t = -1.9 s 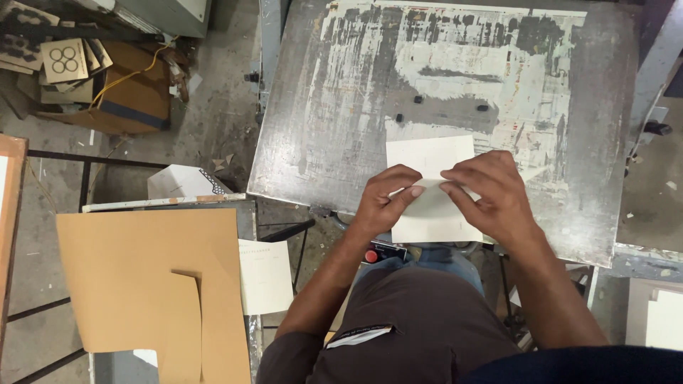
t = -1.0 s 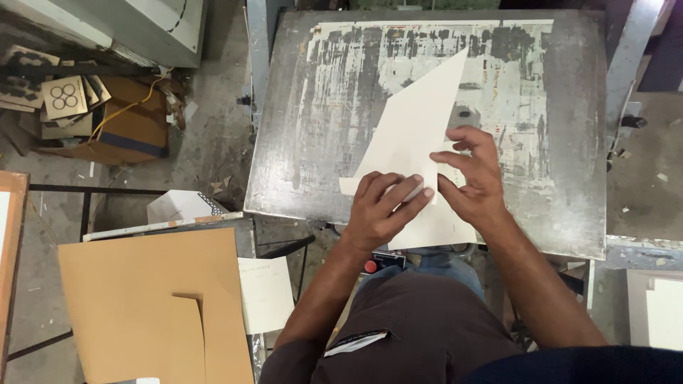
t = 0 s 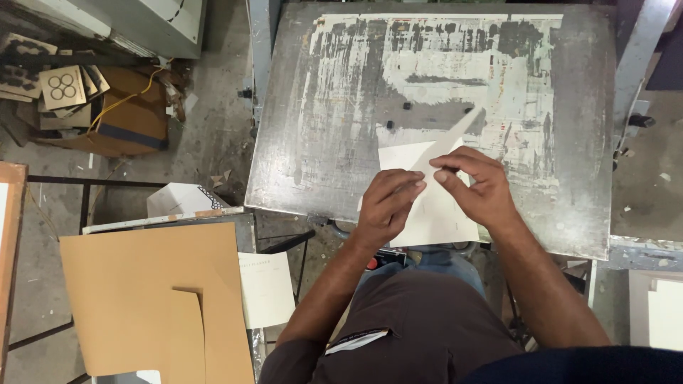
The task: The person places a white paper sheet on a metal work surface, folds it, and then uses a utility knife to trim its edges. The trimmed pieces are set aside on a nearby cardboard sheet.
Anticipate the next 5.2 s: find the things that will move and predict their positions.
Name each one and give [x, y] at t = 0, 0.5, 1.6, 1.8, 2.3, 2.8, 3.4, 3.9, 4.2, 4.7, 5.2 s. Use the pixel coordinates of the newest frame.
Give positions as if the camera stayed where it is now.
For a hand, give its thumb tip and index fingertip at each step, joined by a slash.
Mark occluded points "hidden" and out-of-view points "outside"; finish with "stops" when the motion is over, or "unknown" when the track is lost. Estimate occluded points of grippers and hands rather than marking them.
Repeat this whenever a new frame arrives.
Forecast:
white weekly planner sheet: [440, 151] [439, 192] [452, 181] [446, 183] [436, 163] [432, 175] [432, 175] [434, 177] [433, 173] stops
left hand: [414, 193]/[424, 182] [420, 190]/[422, 183] [410, 186]/[411, 170] [403, 181]/[401, 168] [389, 184]/[388, 163] [399, 199]/[390, 181] [401, 193]/[384, 177] [392, 188]/[388, 173] [408, 194]/[400, 163] [423, 186]/[415, 152] [412, 184]/[402, 147]
right hand: [436, 178]/[433, 162] [455, 174]/[457, 170] [511, 156]/[512, 155] [512, 157]/[515, 155] [492, 167]/[498, 163] [476, 164]/[481, 143] [473, 162]/[480, 132] [476, 162]/[485, 133] [469, 166]/[478, 137] [453, 175]/[456, 156] [467, 163]/[468, 149]

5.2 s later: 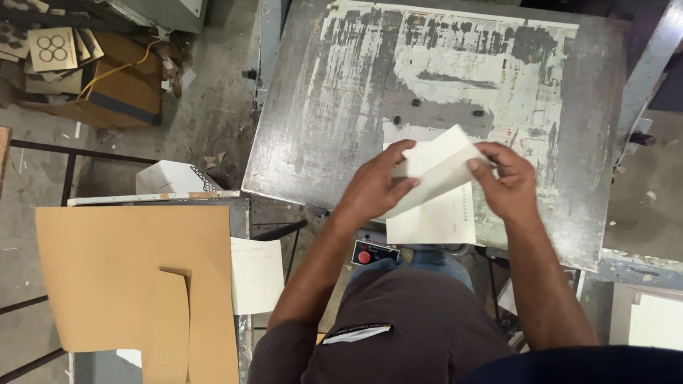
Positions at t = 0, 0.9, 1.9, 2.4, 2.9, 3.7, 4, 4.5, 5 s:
white weekly planner sheet: [434, 171] [435, 164] [430, 193] [432, 185] [428, 197] [429, 196] stops
left hand: [416, 181]/[408, 143] [364, 153]/[373, 146] [399, 149]/[408, 155] [432, 192]/[417, 148] [410, 183]/[409, 152] [420, 195]/[420, 161] [419, 193]/[416, 160] [422, 190]/[417, 158] [405, 185]/[400, 150]
right hand: [473, 163]/[474, 150] [505, 157]/[502, 150] [464, 154]/[456, 154] [452, 149]/[454, 130] [435, 170]/[447, 138] [436, 169]/[439, 162] [436, 169]/[438, 159] [438, 168]/[439, 157] [442, 176]/[444, 169]

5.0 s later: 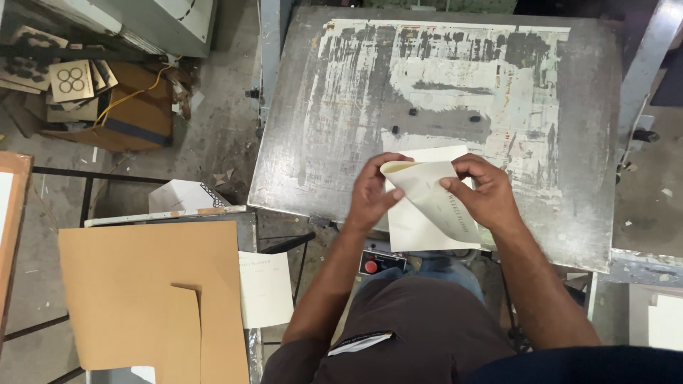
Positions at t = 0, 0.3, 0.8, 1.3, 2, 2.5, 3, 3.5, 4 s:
white weekly planner sheet: [431, 198] [437, 210] [437, 214] [437, 214] [464, 188] [476, 130] [475, 155] [410, 184] [414, 202]
left hand: [405, 192]/[399, 158] [419, 194]/[418, 177] [419, 189]/[420, 186] [417, 187]/[417, 185] [406, 160]/[409, 159] [397, 197]/[402, 195] [385, 218]/[388, 220] [396, 201]/[397, 186] [387, 194]/[357, 153]
right hand: [443, 182]/[444, 176] [437, 196]/[438, 187] [436, 202]/[435, 191] [436, 200]/[436, 190] [440, 174]/[442, 160] [437, 177]/[430, 180] [429, 205]/[422, 207] [427, 192]/[426, 187] [419, 173]/[420, 171]

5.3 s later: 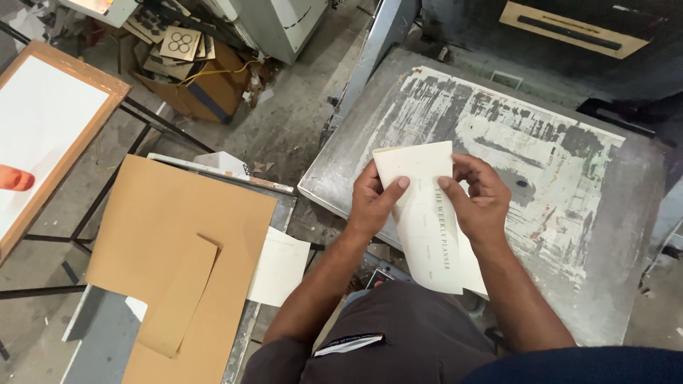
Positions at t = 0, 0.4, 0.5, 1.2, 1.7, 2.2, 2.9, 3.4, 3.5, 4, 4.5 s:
left hand: [404, 179]/[403, 160] [404, 178]/[402, 159] [403, 177]/[402, 159] [405, 179]/[403, 160] [408, 180]/[406, 159] [409, 179]/[409, 158] [410, 180]/[409, 160] [411, 184]/[409, 160] [412, 187]/[408, 162] stops
right hand: [441, 181]/[453, 158] [443, 174]/[451, 159] [443, 173]/[447, 162] [447, 169]/[447, 169] [449, 170]/[448, 173] [452, 169]/[451, 170] [452, 169]/[451, 172] [451, 174]/[453, 173] [451, 177]/[452, 173] [449, 181]/[452, 176] [453, 178]/[455, 176]

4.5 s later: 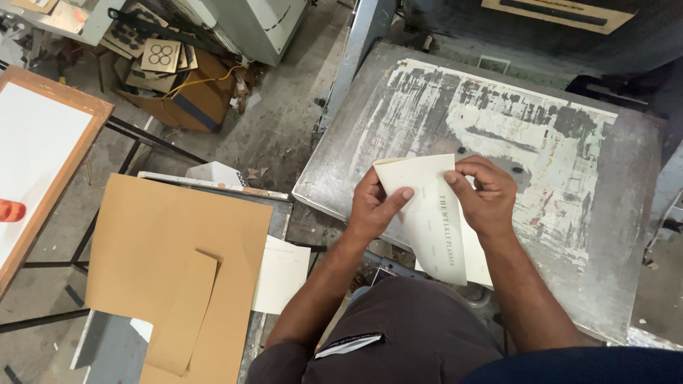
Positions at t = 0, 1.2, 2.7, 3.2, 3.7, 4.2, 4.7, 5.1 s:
white weekly planner sheet: [427, 213] [442, 218] [441, 213] [406, 202] [389, 213] [355, 242] [346, 260] [354, 266]
large brown cardboard sheet: [178, 262] [178, 262] [178, 262] [178, 262] [178, 262] [178, 262] [163, 316] [154, 311]
left hand: [408, 191]/[404, 168] [418, 195]/[426, 174] [416, 194]/[408, 157] [383, 191]/[361, 164] [354, 237]/[351, 226] [330, 266]/[328, 261] [296, 313]/[267, 302] [278, 310]/[264, 297]
right hand: [447, 174]/[449, 173] [435, 188]/[439, 182] [459, 168]/[458, 167] [425, 215]/[422, 206] [420, 190]/[418, 186] [384, 235]/[380, 216] [371, 247]/[364, 232] [379, 251]/[372, 238]

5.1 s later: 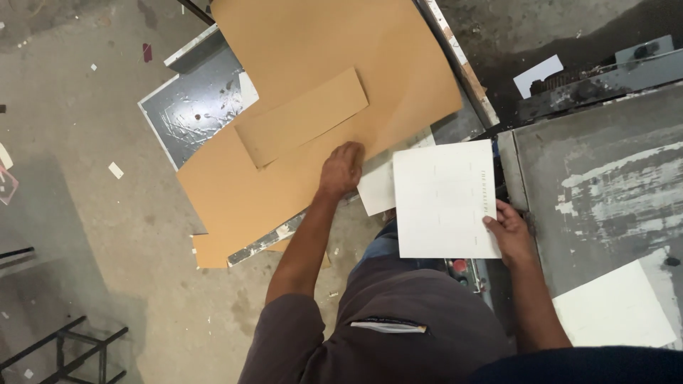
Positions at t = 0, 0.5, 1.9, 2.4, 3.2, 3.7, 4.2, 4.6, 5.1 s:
white weekly planner sheet: [446, 201] [400, 176] [459, 194] [465, 191] [412, 161] [424, 161] [553, 171] [476, 132] [417, 131]
large brown cardboard sheet: [323, 105] [324, 105] [297, 104] [318, 104] [322, 80] [315, 78] [300, 94] [313, 94] [310, 102]
white printed paper sheet: [378, 183] hidden [395, 160] [412, 142] [373, 154] [429, 128] [539, 79] [507, 31] [420, 71]
left hand: [357, 166]/[356, 143] [343, 152]/[344, 137] [346, 159]/[344, 145] [341, 157]/[342, 145] [331, 142]/[334, 131] [334, 146]/[338, 133] [347, 181]/[353, 163] [350, 187]/[358, 174] [358, 189]/[362, 175]
right hand: [484, 217]/[488, 200] [432, 191]/[444, 176] [496, 217]/[502, 202] [506, 215]/[507, 201] [440, 176]/[470, 161] [458, 186]/[461, 174] [605, 214]/[618, 194] [512, 172]/[519, 154] [448, 155]/[452, 141]

